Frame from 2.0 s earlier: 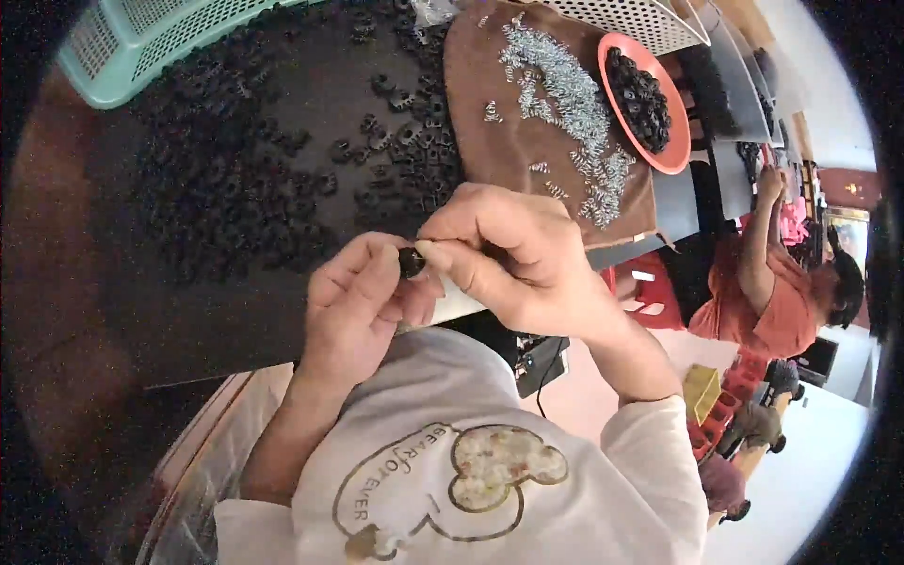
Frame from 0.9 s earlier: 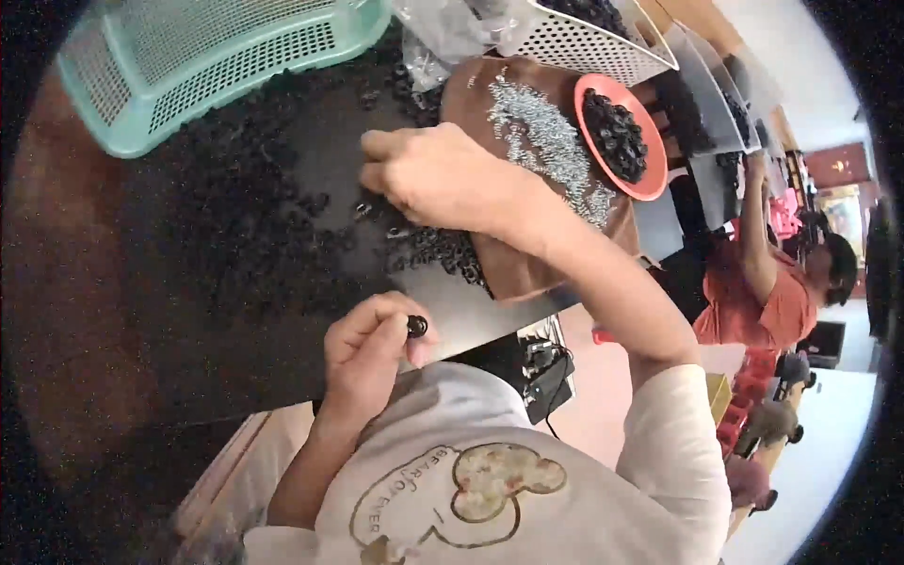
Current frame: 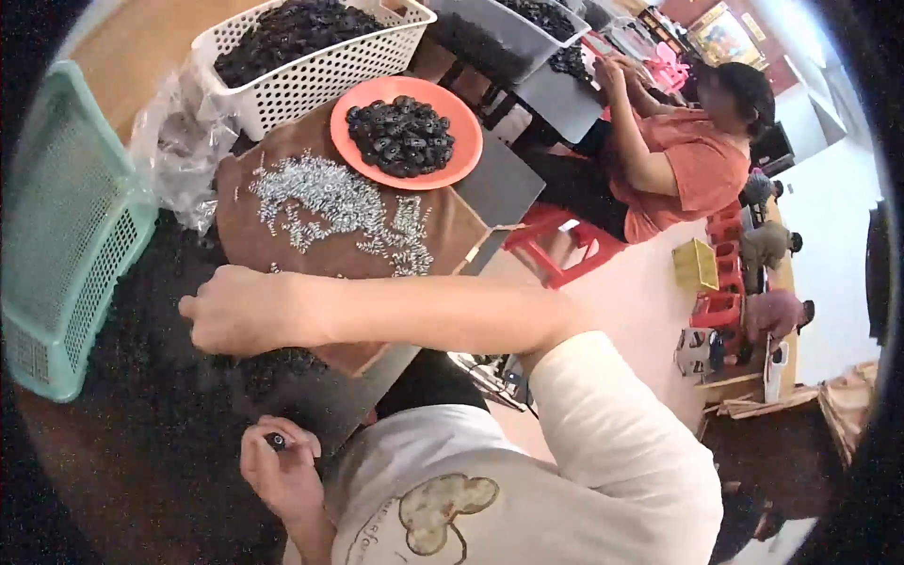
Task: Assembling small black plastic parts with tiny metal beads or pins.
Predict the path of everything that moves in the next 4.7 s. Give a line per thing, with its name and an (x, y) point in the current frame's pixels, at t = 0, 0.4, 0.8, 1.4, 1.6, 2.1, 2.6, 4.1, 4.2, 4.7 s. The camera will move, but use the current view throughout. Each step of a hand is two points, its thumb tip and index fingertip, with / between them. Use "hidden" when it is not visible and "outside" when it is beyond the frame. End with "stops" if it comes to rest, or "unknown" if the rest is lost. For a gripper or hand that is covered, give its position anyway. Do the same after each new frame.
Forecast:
black plastic housing: (275, 441) (267, 438) (253, 436) (275, 423) (279, 424) (270, 443) (275, 441) stops
left hand: (256, 437)/(284, 438) (247, 437)/(276, 436) (233, 438)/(261, 430) (254, 431)/(279, 419) (259, 432)/(279, 413) (263, 432)/(280, 416) (257, 434)/(276, 425) (261, 441)/(280, 429) (261, 439)/(285, 430) (259, 452)/(260, 430)
right hand: (226, 336)/(228, 327) (207, 331)/(207, 315) (256, 403)/(253, 388) (292, 411)/(285, 404) (288, 416)/(282, 412) (289, 421)/(291, 421) (296, 430)/(294, 426) (281, 434)/(284, 422) (284, 431)/(291, 420) (293, 434)/(297, 424)

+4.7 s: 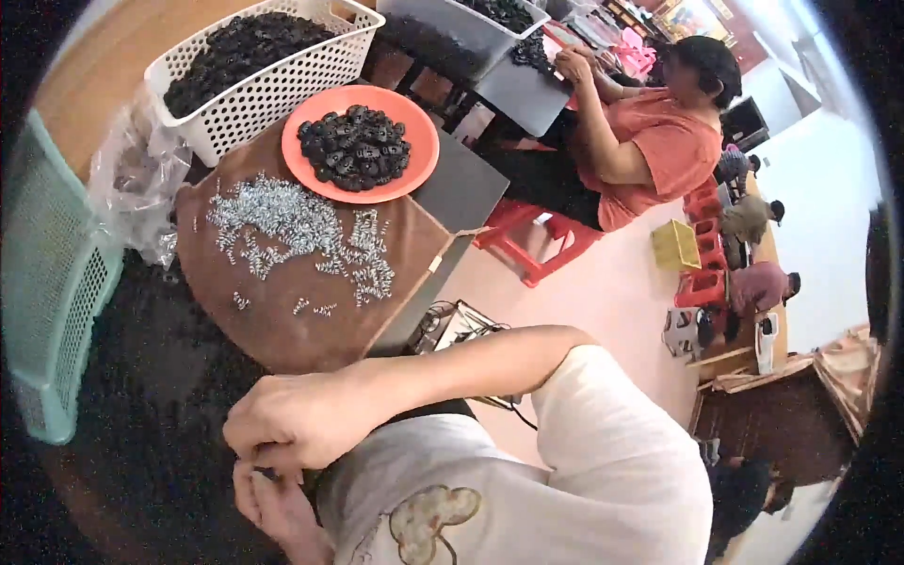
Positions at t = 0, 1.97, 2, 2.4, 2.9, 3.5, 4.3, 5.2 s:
black plastic housing: (264, 472) (278, 468) (279, 468) (282, 466) (286, 463) (277, 465) (277, 466) (288, 463)
left hand: (250, 486)/(248, 464) (273, 469)/(291, 457) (274, 469)/(292, 457) (279, 468)/(294, 458) (285, 467)/(294, 453) (276, 471)/(288, 453) (270, 471)/(293, 465) (286, 465)/(297, 451)
right hand: (269, 470)/(271, 460) (288, 461)/(272, 461) (288, 460)/(271, 461) (287, 459)/(268, 459) (292, 456)/(268, 458) (284, 456)/(268, 457) (288, 465)/(273, 459) (295, 453)/(278, 453)

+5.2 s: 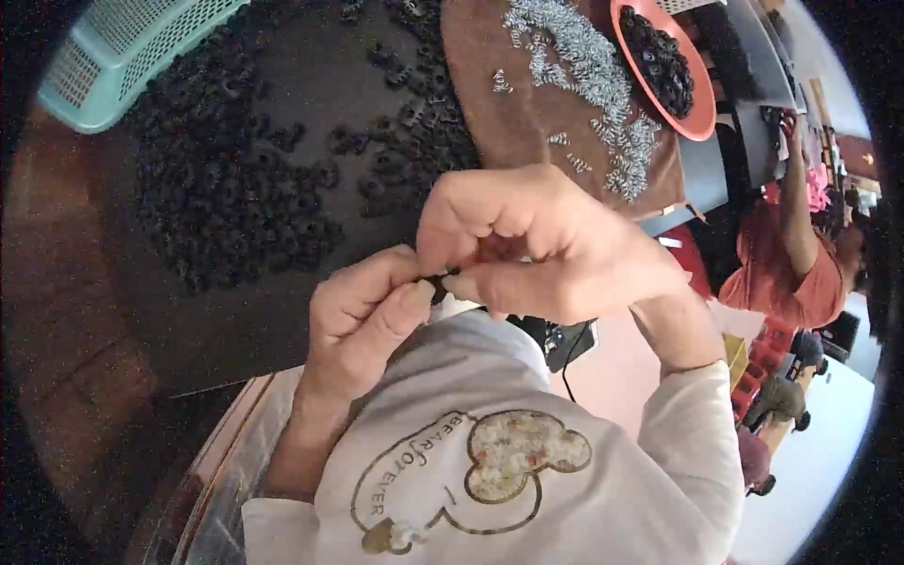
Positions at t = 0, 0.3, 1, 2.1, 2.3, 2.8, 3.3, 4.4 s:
black plastic housing: (435, 290) (437, 290) (422, 283) (442, 306) (521, 224) hidden hidden hidden
black plastic housing: hidden hidden hidden hidden hidden hidden (352, 141) (406, 241)
left hand: (419, 289)/(437, 281) (427, 289)/(437, 290) (402, 283)/(423, 276) (423, 288)/(420, 310) (426, 287)/(445, 305) (424, 292)/(451, 305) (428, 275)/(456, 291) (377, 231)/(419, 226)
right hand: (479, 288)/(455, 272) (460, 295)/(442, 279) (440, 312)/(455, 262) (447, 313)/(444, 263) (485, 264)/(513, 223) (661, 78)/(670, 71) (377, 157)/(372, 127) (436, 269)/(421, 220)

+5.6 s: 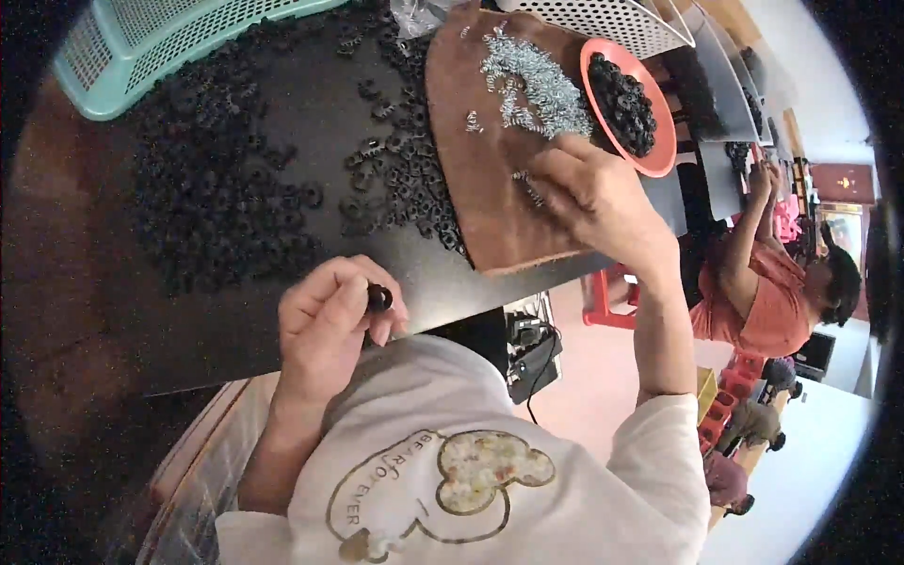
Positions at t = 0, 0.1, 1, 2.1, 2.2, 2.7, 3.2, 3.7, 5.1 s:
black plastic housing: (379, 297) (379, 297) (382, 297) (378, 282) (375, 282) (362, 292) (382, 287) (399, 288) (369, 265)
tiny metal spring: hidden hidden hidden (382, 284) (383, 281) (384, 284) (385, 287) (399, 288) (373, 265)
left hand: (352, 279)/(382, 305) (352, 278)/(383, 304) (353, 280)/(382, 301) (340, 265)/(377, 272) (340, 266)/(378, 273) (333, 271)/(368, 291) (351, 271)/(384, 287) (374, 272)/(398, 293) (333, 254)/(375, 259)
right hand: (552, 188)/(548, 172) (546, 189)/(541, 171) (540, 136)/(531, 116) (417, 273)/(398, 263) (407, 271)/(389, 264) (374, 305)/(347, 252) (390, 114)/(401, 103) (290, 104)/(274, 96) (410, 275)/(408, 256)

